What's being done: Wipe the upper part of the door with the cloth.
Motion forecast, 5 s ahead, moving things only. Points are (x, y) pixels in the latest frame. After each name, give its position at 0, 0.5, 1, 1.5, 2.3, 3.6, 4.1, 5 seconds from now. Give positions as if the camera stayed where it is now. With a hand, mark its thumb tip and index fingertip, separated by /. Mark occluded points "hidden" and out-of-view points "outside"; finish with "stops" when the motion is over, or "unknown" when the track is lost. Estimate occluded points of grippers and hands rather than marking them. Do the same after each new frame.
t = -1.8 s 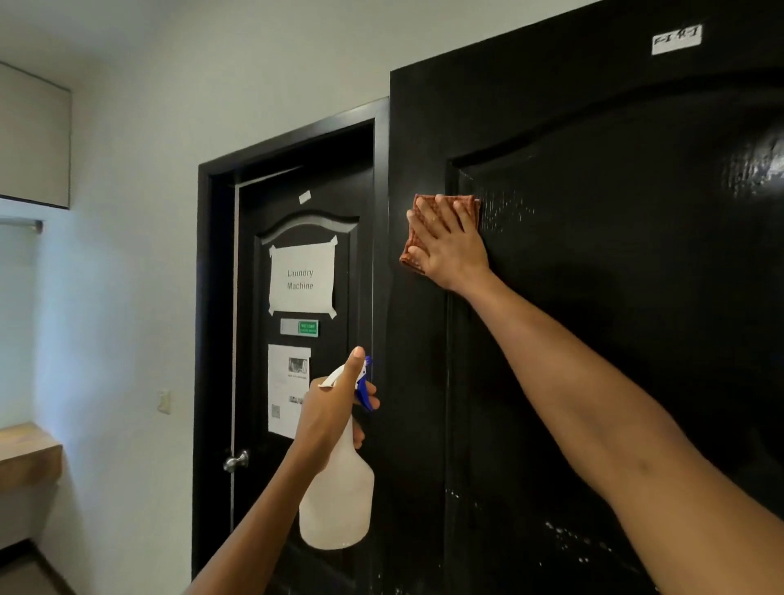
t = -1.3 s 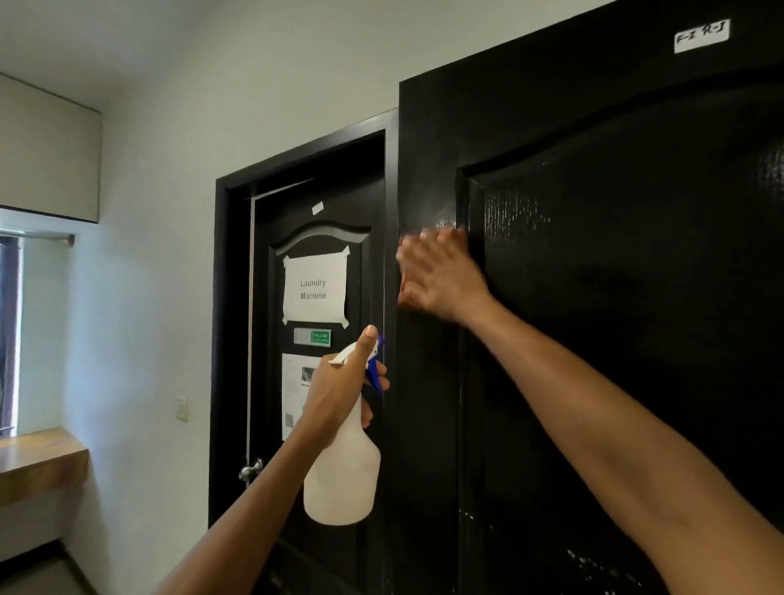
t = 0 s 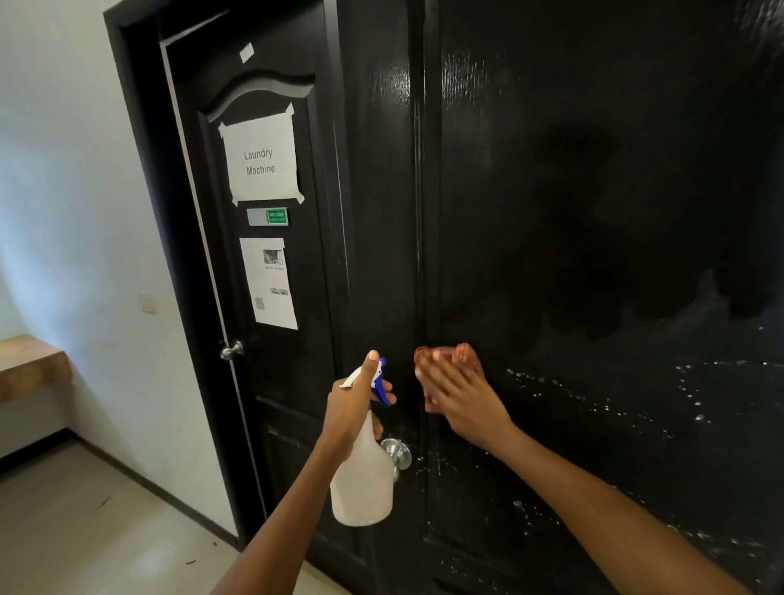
red checkered cloth: (448, 374) (449, 320) (486, 359) (691, 311) (724, 321) outside outside outside
white spray bottle with blue trigger: (363, 464) (370, 459) (391, 463) (447, 472) (569, 479) (741, 466) outside outside
left hand: (373, 356)/(389, 389) (381, 352)/(395, 383) (410, 351)/(422, 389) (463, 362)/(473, 395) (575, 363)/(575, 394) (759, 337)/(753, 370) outside outside
right hand: (441, 399)/(424, 363) (432, 342)/(424, 307) (480, 381)/(462, 346) (622, 319)/(666, 282) (690, 342)/(699, 292) outside outside outside

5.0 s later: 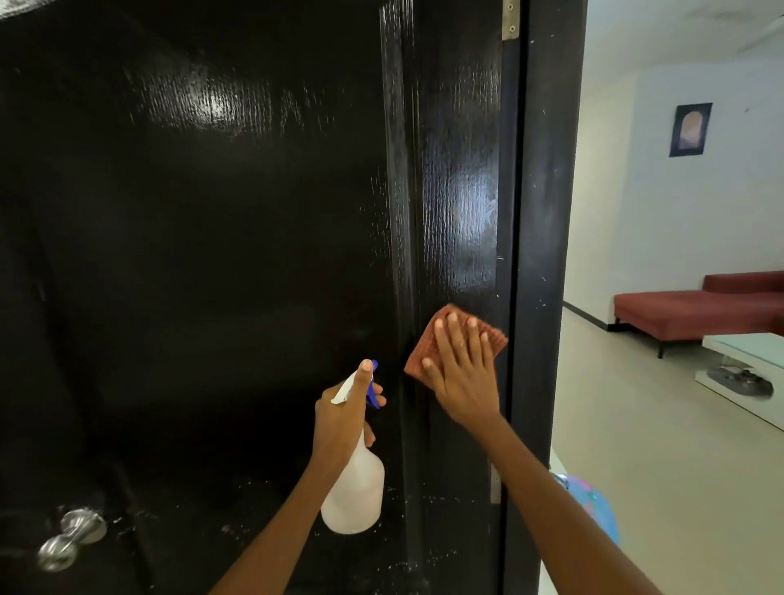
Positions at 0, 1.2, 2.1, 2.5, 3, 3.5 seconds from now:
red checkered cloth: (454, 348) (426, 340) (462, 422) (457, 448) (419, 509) (372, 402)
white spray bottle with blue trigger: (354, 474) (353, 483) (357, 521) (326, 532) (279, 526) (236, 535)
left hand: (367, 370)/(375, 392) (352, 386)/(365, 408) (363, 424)/(376, 445) (344, 437)/(352, 458) (315, 432)/(328, 460) (269, 438)/(287, 464)
right hand: (429, 361)/(445, 320) (397, 352)/(409, 315) (448, 420)/(484, 410) (436, 413)/(469, 418) (416, 481)/(447, 495) (356, 404)/(390, 381)

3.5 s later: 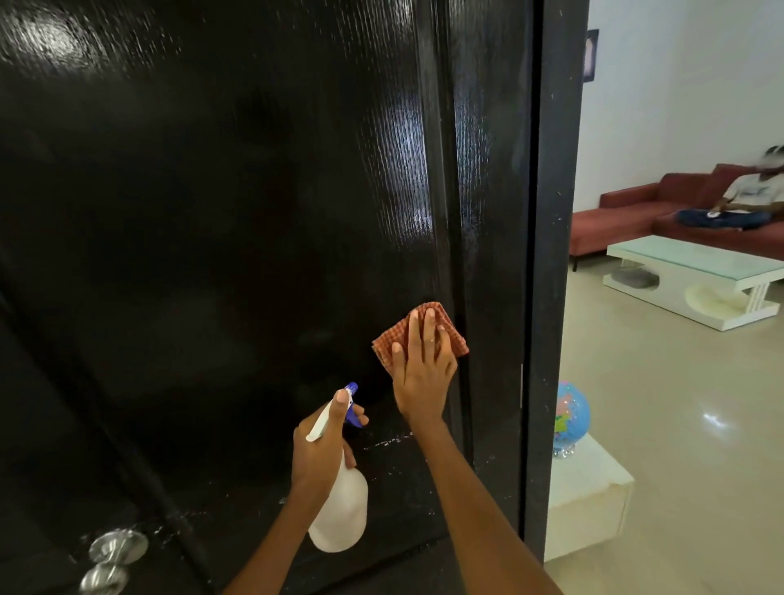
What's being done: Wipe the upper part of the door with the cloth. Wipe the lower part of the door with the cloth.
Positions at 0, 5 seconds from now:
white spray bottle with blue trigger: (339, 493) outside
left hand: (342, 396)/(360, 417) outside

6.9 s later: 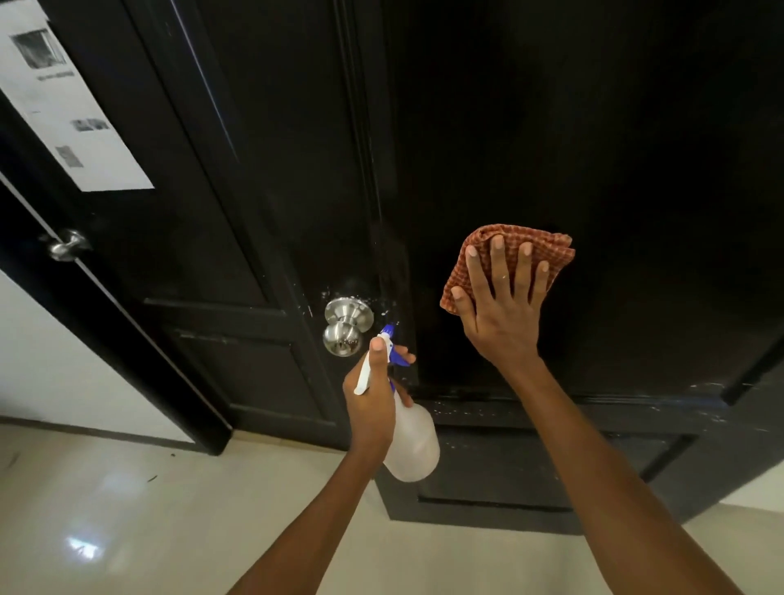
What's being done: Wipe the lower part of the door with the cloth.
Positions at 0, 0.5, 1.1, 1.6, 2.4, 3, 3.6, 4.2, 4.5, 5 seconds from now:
red checkered cloth: (506, 269) (509, 316) (472, 328) (421, 307) (422, 362) (353, 354) (416, 341) (340, 355) (397, 358) (423, 380)
white spray bottle with blue trigger: (407, 426) (413, 451) (388, 448) (369, 467) (352, 488) (338, 488) (364, 494) (342, 495) (354, 493) (368, 492)
left hand: (377, 345)/(402, 348) (387, 391)/(414, 386) (355, 400)/(384, 390) (346, 416)/(372, 409) (327, 441)/(351, 429) (308, 440)/(334, 435) (345, 447)/(366, 439) (310, 448)/(337, 442) (331, 445)/(353, 437) (349, 443)/(369, 437)
right hand: (458, 286)/(482, 242) (466, 327)/(487, 295) (435, 345)/(443, 310) (384, 325)/(385, 287) (393, 372)/(396, 346) (333, 369)/(318, 340) (389, 354)/(387, 323) (326, 375)/(310, 339) (374, 372)/(370, 340) (399, 391)/(410, 362)

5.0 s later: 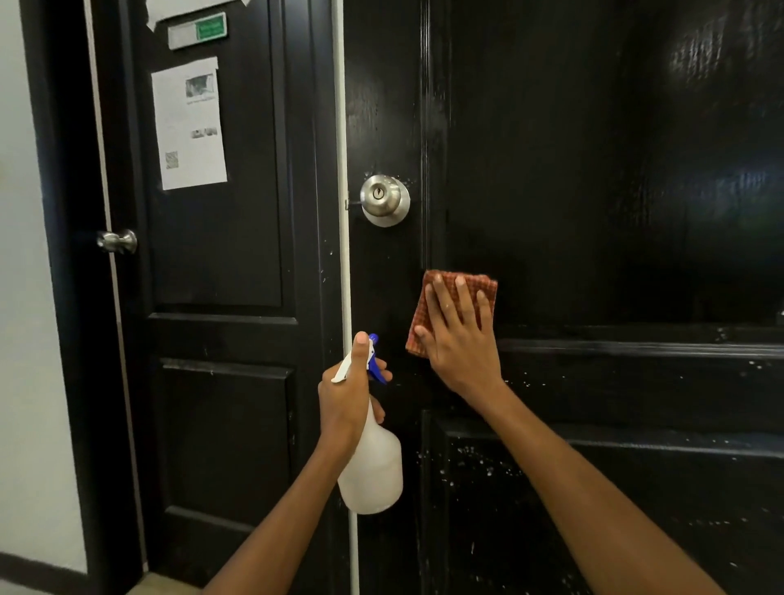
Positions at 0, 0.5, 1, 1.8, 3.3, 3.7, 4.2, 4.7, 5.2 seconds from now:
red checkered cloth: (452, 313) (438, 346) (415, 418) (462, 367) (541, 372) (470, 363) (629, 370) (573, 347) (671, 368)
white spray bottle with blue trigger: (370, 450) (347, 477) (349, 503) (378, 499) (410, 444) (399, 451) (438, 466) (458, 468) (471, 476)
left hand: (361, 342)/(382, 367) (335, 366)/(358, 390) (345, 392)/(366, 414) (371, 385)/(393, 409) (421, 332)/(431, 373) (407, 338)/(421, 369) (446, 350)/(462, 384) (469, 349)/(484, 385) (485, 359)/(499, 395)
right hand: (423, 332)/(438, 287) (407, 360)/(416, 316) (398, 439)/(390, 397) (428, 371)/(451, 334) (506, 377)/(536, 344) (435, 376)/(444, 333) (600, 377)/(607, 337) (535, 358)/(557, 321) (642, 355)/(681, 334)

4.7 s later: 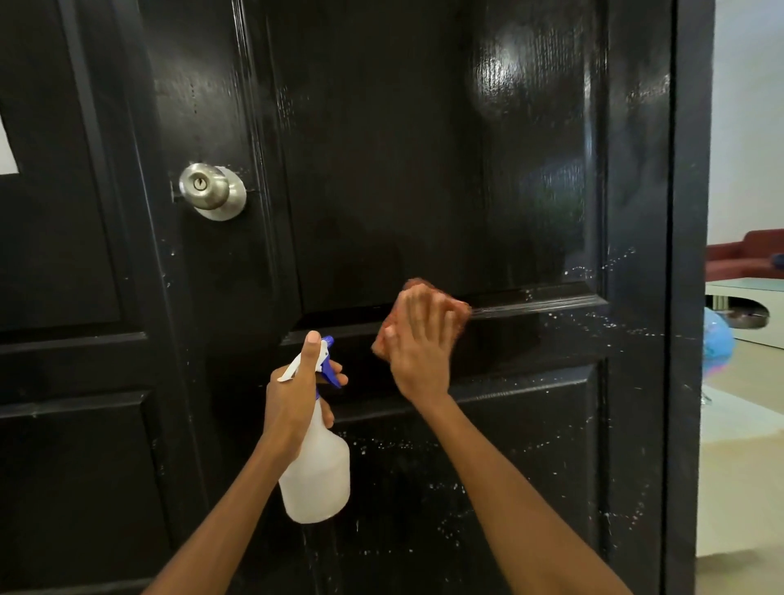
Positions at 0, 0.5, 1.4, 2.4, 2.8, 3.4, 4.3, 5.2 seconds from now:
red checkered cloth: (421, 321) (496, 328) (594, 314) (512, 270) (578, 258) (632, 238) (646, 367) (632, 350)
white spray bottle with blue trigger: (315, 456) (328, 460) (412, 434) (434, 408) (484, 380) (505, 367) (522, 413) (478, 450)
left hand: (315, 339)/(339, 370) (333, 345)/(355, 377) (419, 328)/(435, 359) (447, 295)/(464, 330) (505, 278)/(514, 312) (519, 270)/(531, 305) (530, 315)/(543, 347) (476, 351)/(493, 378)
right hand: (392, 336)/(406, 300) (475, 321)/(502, 298) (574, 305)/(598, 287) (482, 280)/(493, 245) (559, 265)/(580, 231) (606, 241)/(643, 223) (640, 345)/(671, 345) (617, 336)/(651, 330)

